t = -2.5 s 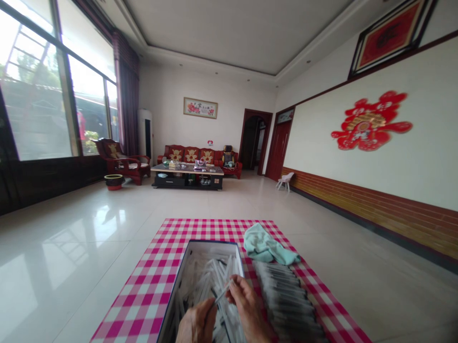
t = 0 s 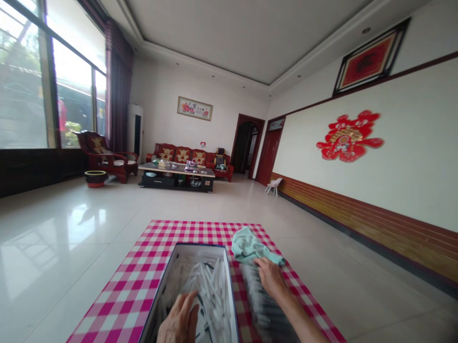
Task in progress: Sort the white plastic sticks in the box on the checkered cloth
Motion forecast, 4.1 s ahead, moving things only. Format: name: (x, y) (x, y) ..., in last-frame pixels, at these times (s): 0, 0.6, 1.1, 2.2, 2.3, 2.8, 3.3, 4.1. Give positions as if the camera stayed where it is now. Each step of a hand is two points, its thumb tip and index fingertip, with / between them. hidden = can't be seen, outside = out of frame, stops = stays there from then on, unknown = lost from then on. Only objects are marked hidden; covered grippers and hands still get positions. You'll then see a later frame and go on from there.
translucent white pen: hidden hidden hidden (200, 294) (198, 295) (189, 291) (192, 284) (192, 300)
left hand: (193, 307)/(198, 294) (187, 303)/(193, 293) (183, 301)/(188, 291) (197, 308)/(199, 290) (197, 309)/(201, 291) (181, 306)/(187, 299) (187, 302)/(194, 286) (188, 306)/(196, 294)
right hand: (260, 265)/(251, 262) (252, 275)/(242, 272) (207, 316)/(203, 308) (204, 291)/(207, 271) (201, 295)/(202, 274) (207, 308)/(205, 313) unknown

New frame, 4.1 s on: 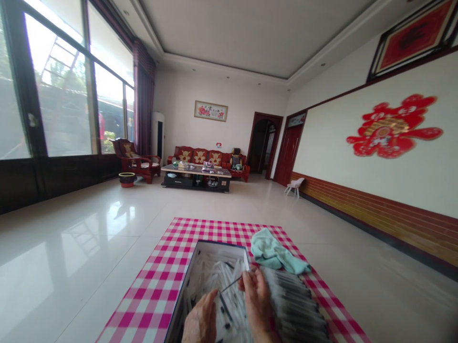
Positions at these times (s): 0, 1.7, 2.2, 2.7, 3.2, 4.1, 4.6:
translucent white pen: (214, 296) (213, 302) (216, 301) (217, 305) stops
left hand: (210, 302)/(217, 291) (209, 308)/(214, 300) (213, 308)/(219, 306) (214, 309)/(221, 307) (213, 307)/(221, 306) (212, 310)/(217, 309) (215, 311)/(220, 310)
right hand: (247, 270)/(249, 268) (231, 318)/(225, 320) (226, 295)/(223, 293) (223, 300)/(219, 298) (222, 302)/(217, 299) (225, 297)/(222, 307) (226, 299)/(223, 309)

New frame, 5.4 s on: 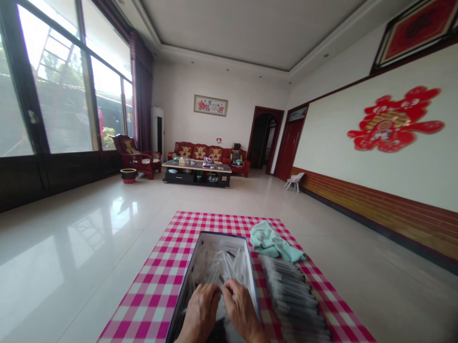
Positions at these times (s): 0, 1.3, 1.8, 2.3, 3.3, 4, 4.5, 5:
translucent white pen: (221, 290) (228, 280) (227, 270) (213, 262) hidden (224, 261) (224, 266) (230, 264)
left hand: (217, 292)/(221, 296) (223, 279)/(228, 283) (220, 271)/(221, 266) (217, 256)/(216, 257) unknown
right hand: (226, 284)/(223, 296) (233, 271)/(229, 285) (241, 266)/(236, 283) (229, 271)/(226, 287) (229, 283)/(227, 283) (232, 258)/(229, 257) (229, 261)/(226, 259) (236, 258)/(230, 251)

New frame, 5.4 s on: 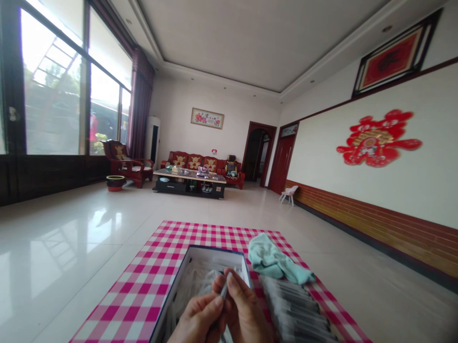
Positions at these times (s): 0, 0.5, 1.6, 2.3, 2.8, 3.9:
translucent white pen: (224, 291) (221, 291) (208, 295) (286, 296) hidden hidden
left hand: (227, 295)/(227, 316) (226, 293)/(220, 322) (213, 286)/(217, 281) (185, 270)/(184, 261) (187, 273)/(187, 265) (207, 287)/(212, 283)
right hand: (232, 277)/(225, 273) (229, 277)/(221, 275) (216, 314)/(208, 301) (301, 302)/(288, 297) (255, 294)/(243, 291) (234, 282)/(229, 274)

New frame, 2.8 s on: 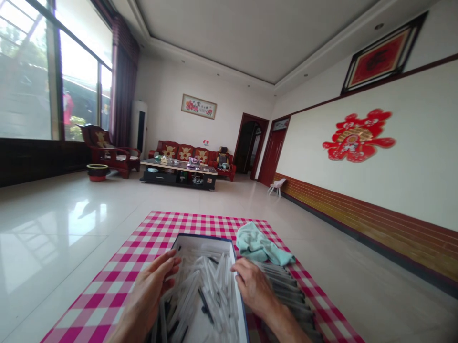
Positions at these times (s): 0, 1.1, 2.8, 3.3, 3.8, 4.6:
translucent white pen: hidden (206, 275) (192, 269) (192, 269) (194, 272) (201, 283)
thin dark pen refill: hidden hidden hidden (221, 266) (234, 256) (225, 262)
left hand: (175, 260)/(175, 252) (195, 271)/(201, 267) (194, 269)/(198, 276) (194, 270)/(198, 273) (196, 276)/(200, 267) (205, 287)/(209, 281)
right hand: (241, 276)/(230, 273) (221, 266)/(217, 259) unknown

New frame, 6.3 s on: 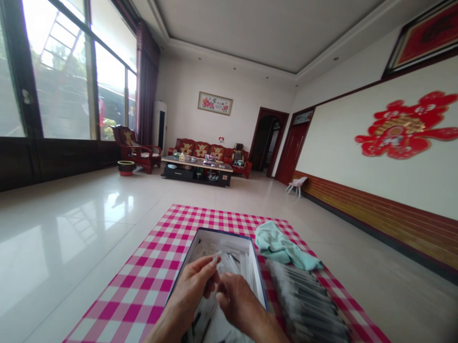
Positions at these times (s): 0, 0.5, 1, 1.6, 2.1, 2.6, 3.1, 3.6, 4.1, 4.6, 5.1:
translucent white pen: (215, 262) (221, 270) (222, 273) (221, 275) (224, 279) (227, 279) (226, 280) (227, 282) (227, 282) (227, 281) (235, 276)
left hand: (220, 259)/(223, 264) (231, 270)/(229, 267) (227, 274)/(228, 270) (223, 276)/(226, 275) (224, 280)/(226, 286) (223, 281)/(227, 287) (222, 282)/(226, 290) (224, 283)/(227, 292) (222, 283)/(226, 289) (222, 282)/(226, 289) (218, 279)/(219, 299)
right hand: (223, 295)/(216, 293) (236, 262)/(233, 258) (231, 266)/(228, 262) (228, 269)/(224, 265) (232, 274)/(228, 274) (237, 265)/(233, 282) (233, 265)/(233, 287) (232, 269)/(236, 292) (233, 272)/(234, 290) (233, 270)/(234, 288) (255, 258)/(257, 278)

